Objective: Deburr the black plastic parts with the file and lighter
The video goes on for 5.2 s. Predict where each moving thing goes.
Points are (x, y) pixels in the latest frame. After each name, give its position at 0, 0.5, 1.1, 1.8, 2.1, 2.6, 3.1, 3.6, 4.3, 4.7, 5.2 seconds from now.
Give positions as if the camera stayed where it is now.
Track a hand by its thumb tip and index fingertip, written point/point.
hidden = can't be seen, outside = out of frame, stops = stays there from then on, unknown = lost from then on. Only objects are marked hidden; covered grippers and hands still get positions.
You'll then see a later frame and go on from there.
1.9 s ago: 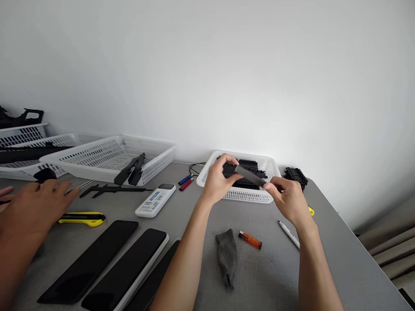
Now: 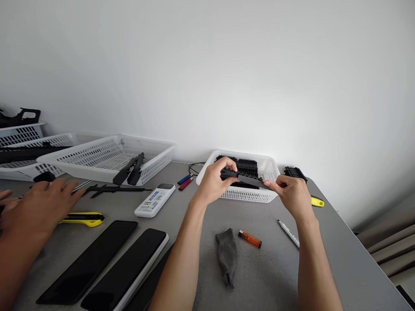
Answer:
black ribbed plastic cover: (237, 177) (234, 175) (236, 174) (243, 175) (249, 166) (229, 157) (228, 163) (234, 168) (235, 188) (246, 171) (233, 166)
metal file with black and yellow handle: (278, 189) (284, 190) (287, 181) (273, 182) (281, 179) (274, 184) (274, 231) (277, 245) stops
left hand: (236, 177)/(235, 173) (235, 174)/(229, 172) (235, 172)/(226, 167) (238, 171)/(234, 160) (240, 165)/(224, 146) (226, 159)/(222, 152) (224, 157)/(222, 153) (231, 161)/(228, 155) (239, 170)/(239, 169) (241, 171)/(234, 158) (225, 162)/(219, 157)
right hand: (265, 181)/(283, 195) (270, 181)/(288, 194) (285, 169)/(281, 188) (257, 178)/(260, 179) (257, 179)/(259, 176) (253, 183)/(250, 178) (262, 219)/(262, 213) (270, 238)/(265, 228) (263, 177)/(259, 167) (261, 171)/(261, 175) (222, 240)/(226, 233)

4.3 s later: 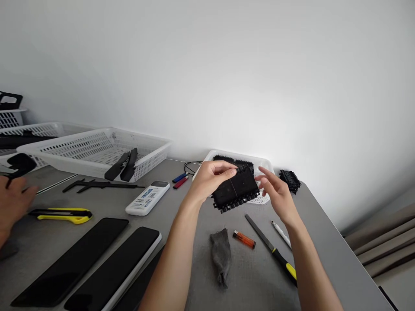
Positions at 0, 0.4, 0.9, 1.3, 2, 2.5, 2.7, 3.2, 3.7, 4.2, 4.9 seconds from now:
black ribbed plastic cover: (235, 188) (245, 172) (233, 167) (230, 173) (232, 172) (236, 173) (236, 177) (224, 163) (254, 174) (239, 177) (234, 178)
gray cloth: (221, 255) (221, 255) (222, 255) (231, 235) (255, 175) (259, 179) (266, 172) (247, 185) (273, 173) (273, 168) (257, 168)
left hand: (239, 171)/(239, 170) (241, 172)/(234, 159) (226, 162)/(219, 157) (227, 163)/(220, 158) (232, 159)/(215, 147) (230, 148)/(242, 156) (219, 146)/(237, 152) (237, 164)/(228, 149) (250, 171)/(245, 158) (245, 168)/(240, 165) (212, 145)/(239, 146)
right hand: (262, 179)/(258, 169) (260, 172)/(260, 177) (217, 241)/(221, 234) (232, 237)/(221, 234) (253, 169)/(249, 165) (255, 170)/(248, 167) (268, 167)/(263, 161) (247, 169)/(244, 170) (267, 166)/(268, 163) (271, 167)/(267, 158) (262, 171)/(255, 156)

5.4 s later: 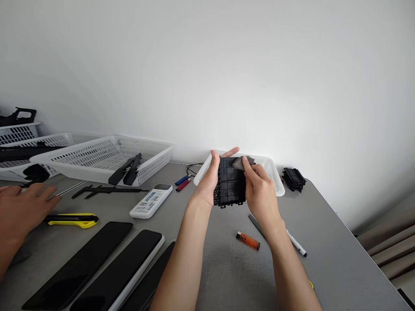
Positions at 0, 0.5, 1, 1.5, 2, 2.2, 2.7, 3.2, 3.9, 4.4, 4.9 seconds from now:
black ribbed plastic cover: (232, 181) (226, 176) (223, 174) (231, 181) (227, 178) (233, 183) (228, 179) (227, 179) (230, 181) stops
gray cloth: (243, 165) (252, 177) (240, 181) (242, 163) (262, 162) (243, 166) (235, 179) (234, 197) (238, 177) (249, 176) (232, 180)
left hand: (215, 146)/(239, 149) (212, 145)/(231, 149) (204, 144)/(225, 147) (217, 145)/(240, 152) (211, 144)/(235, 151) (224, 148)/(243, 154) (211, 142)/(233, 150) (204, 141)/(232, 149) (215, 146)/(235, 151) (212, 144)/(237, 153) (210, 144)/(237, 151)
right hand: (251, 175)/(241, 158) (260, 183)/(248, 173) (252, 190)/(237, 180) (250, 176)/(243, 160) (270, 176)/(261, 159) (252, 176)/(240, 163) (242, 194)/(235, 178) (248, 202)/(238, 205) (244, 191)/(237, 175) (253, 187)/(244, 177) (242, 198)/(232, 176)

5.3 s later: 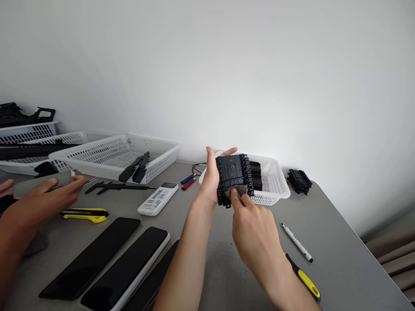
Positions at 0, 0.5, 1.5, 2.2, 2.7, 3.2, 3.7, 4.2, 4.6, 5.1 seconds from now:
black ribbed plastic cover: (234, 179) (236, 181) (233, 179) (244, 184) (232, 179) (228, 177) (235, 178) (241, 176) (238, 177) (227, 174)
gray cloth: (237, 192) (258, 176) (230, 206) (235, 173) (234, 187) (224, 204) (244, 179) (262, 164) (263, 163) (251, 181)
left hand: (206, 143)/(235, 149) (211, 144)/(241, 151) (205, 144)/(241, 149) (233, 155)/(251, 156) (215, 151)/(235, 150) (211, 152)/(230, 153) (221, 150)/(234, 150) (242, 159)/(238, 157) (242, 161)/(232, 159) (231, 157)/(220, 158)
right hand: (244, 211)/(233, 190) (263, 189)/(253, 170) (243, 208)/(230, 214) (244, 196)/(230, 170) (248, 209)/(228, 192) (240, 221)/(218, 207) (238, 185)/(236, 168) (261, 170)/(260, 158) (260, 173)/(254, 161) (255, 192)/(242, 180)

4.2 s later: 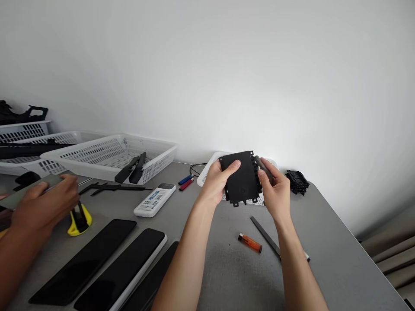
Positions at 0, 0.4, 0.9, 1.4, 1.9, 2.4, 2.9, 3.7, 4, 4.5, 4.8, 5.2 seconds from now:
black ribbed plastic cover: (241, 177) (238, 179) (227, 176) (235, 183) (229, 179) (235, 185) (235, 183) (241, 192) (237, 182) (241, 192) (239, 193) (241, 185)
gray cloth: (261, 166) (263, 165) (251, 182) (268, 166) (235, 187) (264, 165) (235, 191) (245, 168) (228, 197) (255, 168) (238, 176) (229, 218)
left hand: (243, 161)/(238, 158) (242, 162)/(232, 160) (231, 158)/(220, 159) (234, 156)/(229, 165) (223, 152)/(223, 161) (223, 151)/(231, 162) (219, 152)/(229, 162) (232, 158)/(247, 167) (216, 148)/(234, 165) (227, 154)/(246, 171) (227, 154)/(244, 170) unknown
right hand: (261, 171)/(260, 160) (260, 174)/(254, 162) (255, 193)/(242, 182) (269, 176)/(277, 153) (248, 191)/(232, 185) (273, 176)/(265, 163) (249, 197)/(231, 191) (254, 179)/(241, 168) (243, 199)/(223, 200) (264, 176)/(254, 166) (247, 184)/(231, 178) (246, 216)/(225, 224)

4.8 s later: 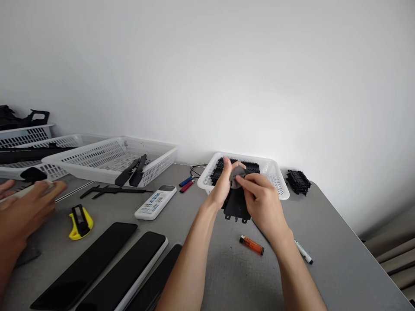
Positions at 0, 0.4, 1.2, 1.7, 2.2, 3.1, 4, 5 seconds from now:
black ribbed plastic cover: (239, 194) (241, 186) (245, 173) (243, 186) (241, 180) (232, 174) (229, 173) (234, 173)
gray cloth: (237, 177) (230, 220) (271, 173) (265, 173) (267, 165) (259, 179) (249, 183) (268, 179)
right hand: (247, 185)/(231, 180) (246, 218)/(226, 226) (273, 169)/(271, 163) (268, 169)/(265, 160) (267, 174)/(259, 161) (261, 182)/(250, 189) (252, 189)/(242, 197) (273, 182)/(261, 181)

